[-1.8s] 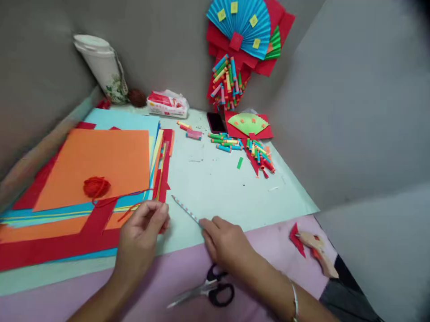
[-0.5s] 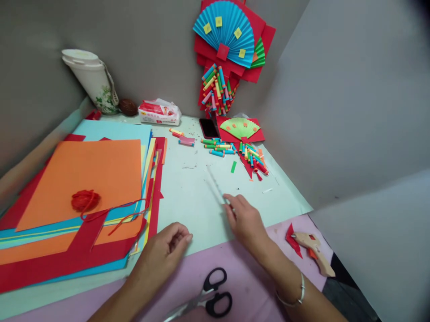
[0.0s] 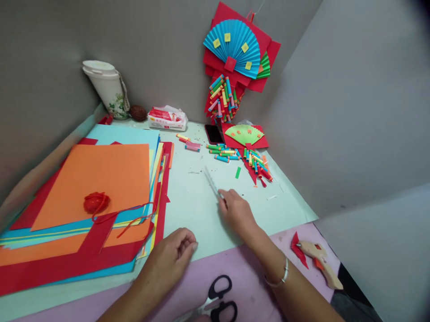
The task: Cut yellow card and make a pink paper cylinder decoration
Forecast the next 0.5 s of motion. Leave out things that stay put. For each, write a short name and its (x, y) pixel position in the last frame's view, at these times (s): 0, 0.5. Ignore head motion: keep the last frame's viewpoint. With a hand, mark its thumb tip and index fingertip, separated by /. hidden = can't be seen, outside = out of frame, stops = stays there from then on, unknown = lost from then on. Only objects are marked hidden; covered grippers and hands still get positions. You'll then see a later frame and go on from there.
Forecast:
light blue patterned pencil: (214, 186) (236, 186)
right hand: (221, 201)/(219, 196) (243, 205)/(240, 200)

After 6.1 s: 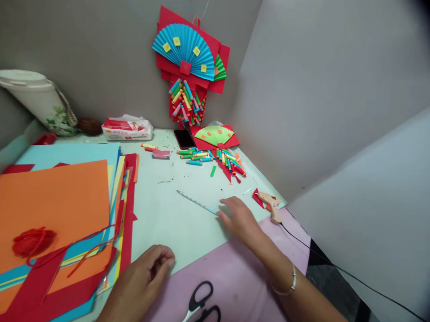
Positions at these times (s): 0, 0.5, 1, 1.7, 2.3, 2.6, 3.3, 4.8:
light blue patterned pencil: (198, 203) (208, 188) (189, 185) (192, 176) (196, 182) stops
red yarn ball: (34, 242) (34, 242) (34, 242) (34, 242) (32, 252) (59, 206) (163, 136) (163, 147)
small pink paper piece: (161, 153) (161, 153) (161, 153) (161, 153) (161, 153) (161, 153) (161, 153) (159, 238)
left hand: (173, 259)/(171, 267) (176, 250)/(179, 257) (175, 251)/(177, 259) (174, 255)/(178, 262) (172, 264)/(181, 260) (171, 261)/(178, 264) (170, 261)/(175, 264) (144, 232)/(147, 241)
right hand: (221, 212)/(220, 203) (217, 193)/(216, 195) (199, 192)/(198, 194) (200, 181)/(200, 181) outside/(13, 239) (52, 212)/(40, 203) (158, 137)/(161, 134) (171, 251)/(161, 255)

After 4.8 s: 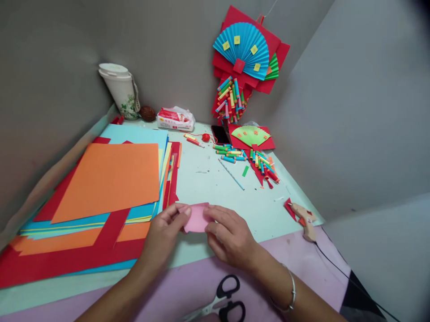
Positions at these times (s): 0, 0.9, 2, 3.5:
small pink paper piece: (196, 217) (195, 224) (208, 228) (205, 231)
left hand: (193, 209)/(192, 217) (193, 207)/(189, 222) (210, 228)/(209, 220) (204, 221)/(201, 220)
right hand: (212, 232)/(205, 233) (210, 241)/(204, 240) (218, 209)/(217, 214) (208, 222)/(208, 220)

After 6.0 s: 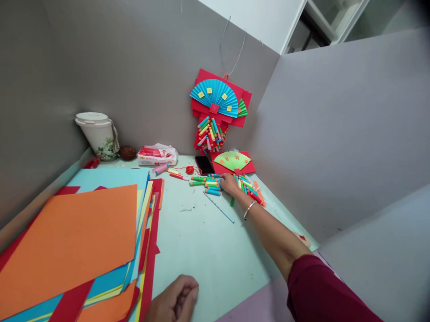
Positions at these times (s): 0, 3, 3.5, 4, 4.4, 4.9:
right hand: (218, 179)/(220, 177) (207, 183)/(207, 179) (210, 179)/(211, 175) (202, 179)/(203, 175) (188, 187)/(190, 180) (187, 185)/(187, 179)

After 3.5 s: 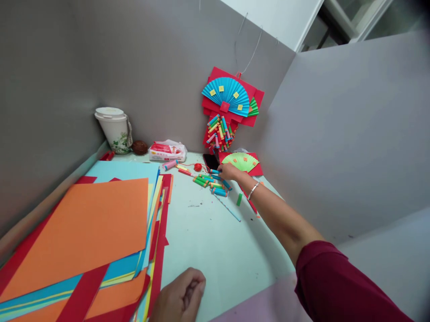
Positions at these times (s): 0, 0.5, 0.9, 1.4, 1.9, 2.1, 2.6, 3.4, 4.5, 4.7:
blue paper tube with orange ends: hidden hidden hidden hidden hidden hidden hidden (213, 179) (186, 253) (185, 257)
pair of green paper tubes with orange ends: hidden hidden hidden hidden hidden hidden hidden (218, 184) (192, 232) (192, 237)
right hand: (217, 176)/(218, 173) (209, 176)/(210, 172) (196, 183)/(198, 176) (194, 181)/(195, 175) (192, 180)/(193, 173) (193, 174)/(194, 168) (197, 179)/(197, 175) (205, 167)/(205, 162) (188, 235)/(177, 212) (187, 237)/(177, 216)

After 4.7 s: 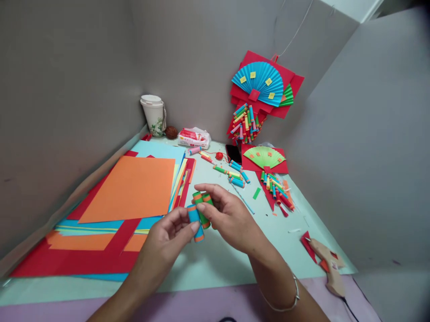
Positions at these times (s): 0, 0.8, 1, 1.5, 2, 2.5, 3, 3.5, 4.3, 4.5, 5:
blue paper tube with orange ends: (196, 223) (192, 233) (190, 233) (183, 228) (181, 231) (181, 229) (178, 226) (182, 226) (182, 224) (182, 226) (183, 228)
pair of green paper tubes with orange ends: (204, 208) (209, 221) (209, 220) (218, 222) (213, 225) (210, 227) (225, 207) (221, 205) (231, 200) (231, 200) hidden
left hand: (200, 220)/(199, 220) (194, 231)/(200, 222) (193, 230)/(198, 223) (185, 223)/(194, 219) (184, 220)/(187, 242) (187, 216)/(183, 244) (184, 212)/(192, 224) (187, 212)/(195, 222) (188, 212)/(183, 236) (189, 213)/(187, 232) (190, 213)/(193, 233)
right hand: (199, 207)/(194, 188) (196, 215)/(191, 195) (196, 217)/(191, 195) (212, 196)/(196, 193) (193, 216)/(189, 209) (189, 216)/(187, 213) (209, 197)/(209, 195) (209, 196)/(210, 190) (184, 213)/(185, 210) (187, 212)/(187, 207) (192, 217)/(195, 218)

